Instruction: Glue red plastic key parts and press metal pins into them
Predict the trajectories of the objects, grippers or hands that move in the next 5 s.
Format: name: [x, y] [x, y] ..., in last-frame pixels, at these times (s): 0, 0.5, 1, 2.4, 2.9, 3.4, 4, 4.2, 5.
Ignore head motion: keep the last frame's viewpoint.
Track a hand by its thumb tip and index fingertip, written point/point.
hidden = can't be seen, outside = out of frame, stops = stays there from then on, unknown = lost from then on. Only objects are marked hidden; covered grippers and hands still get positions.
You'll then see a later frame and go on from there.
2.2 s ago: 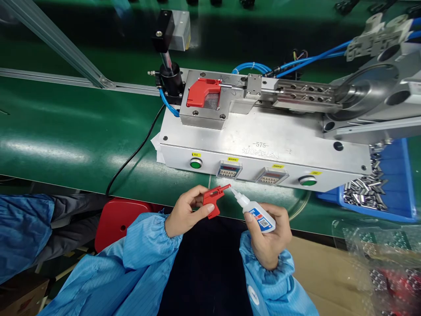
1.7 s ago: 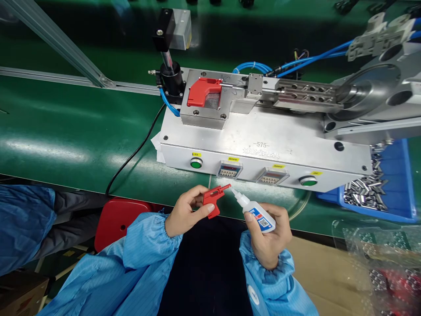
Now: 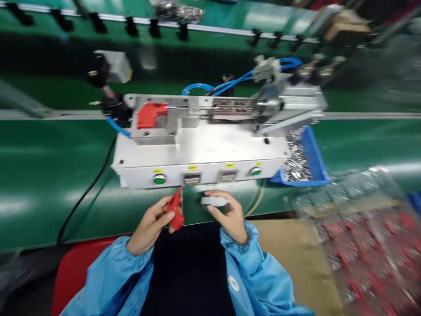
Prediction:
red plastic key part: [176, 209] [165, 209] [168, 206] [181, 196] [180, 194] [167, 106] [176, 102] [176, 102] [168, 105]
red plastic key part: [151, 114] [151, 114] [151, 114] [149, 108] [118, 59] [206, 142] stops
left hand: [176, 208]/[181, 199] [176, 209]/[172, 200] [175, 207]/[172, 199] [178, 201]/[180, 195] [176, 200]/[180, 189] [151, 110]/[154, 104] [160, 100]/[162, 99] [160, 102]/[162, 101] [157, 107]/[157, 111]
right hand: [208, 203]/[209, 196] [276, 191]/[267, 188] [282, 156]/[288, 156] [171, 101]/[163, 103] [155, 68]/[154, 74] [221, 142]/[214, 127] [226, 146]/[215, 133] stops

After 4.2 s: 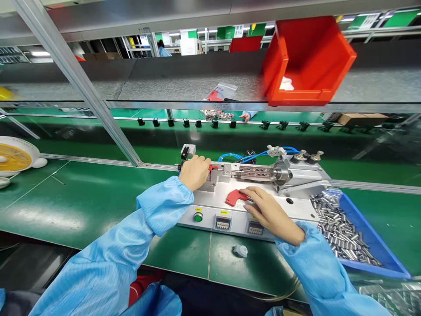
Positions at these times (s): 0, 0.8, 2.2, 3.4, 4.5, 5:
red plastic key part: [211, 168] [206, 169] [198, 173] stops
red plastic key part: [235, 197] [234, 197] [236, 198] [100, 201] hidden hidden
left hand: [205, 168]/[205, 168] [203, 171]/[201, 173] [225, 212]/[227, 204] [99, 199]/[101, 198] unknown
right hand: [246, 201]/[238, 191] [245, 200]/[237, 190] [267, 245]/[278, 234] unknown

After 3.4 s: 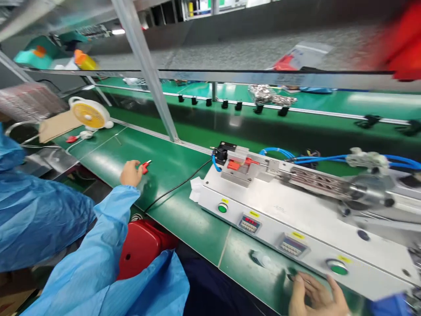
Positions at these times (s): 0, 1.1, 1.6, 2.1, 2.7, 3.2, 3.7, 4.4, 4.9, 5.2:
white glue bottle with blue label: [261, 259] [261, 259] [261, 259] [261, 259] [261, 259] [261, 259] [232, 235] [252, 268] [251, 268] [249, 270]
red plastic key part: [143, 168] hidden hidden hidden hidden [158, 171] stops
red plastic key part: hidden hidden hidden hidden [265, 299] [219, 248] [207, 242] [217, 243] stops

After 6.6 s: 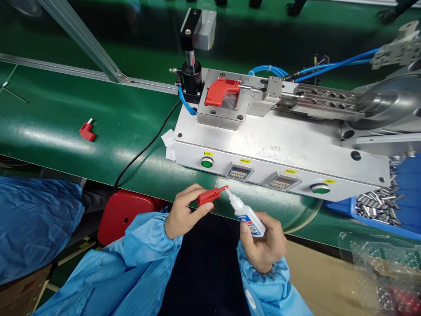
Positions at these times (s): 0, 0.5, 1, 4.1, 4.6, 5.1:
white glue bottle with blue label: [248, 217] [247, 217] [253, 214] [267, 206] stops
red plastic key part: [209, 197] [208, 202] [208, 201] [202, 186] [199, 190] [205, 186]
small metal pin: hidden hidden hidden hidden outside [414, 106]
left hand: [214, 201]/[215, 195] [212, 201]/[217, 199] [212, 199]/[217, 200] [205, 190]/[208, 182] [205, 192]/[204, 184] [206, 189]/[211, 181]
right hand: [242, 218]/[249, 211] [242, 218]/[248, 212] [252, 219]/[255, 210] unknown

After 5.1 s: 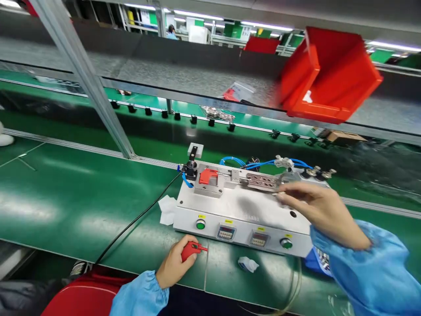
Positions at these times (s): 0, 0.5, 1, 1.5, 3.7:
red plastic key part: [208, 176] [208, 176] [205, 174] [220, 173] [238, 206]
red plastic key part: [191, 250] [191, 247] [192, 248] [191, 247] [206, 172]
small metal pin: [275, 194] [220, 166] hidden hidden hidden
left hand: [192, 253]/[196, 244] [191, 253]/[196, 243] [191, 254]/[196, 242] [190, 253]/[194, 242] [195, 224]/[198, 219]
right hand: [272, 192]/[272, 194] [223, 169]/[220, 168] [214, 172]/[210, 172] [227, 170]/[228, 174] [277, 244]/[284, 239]

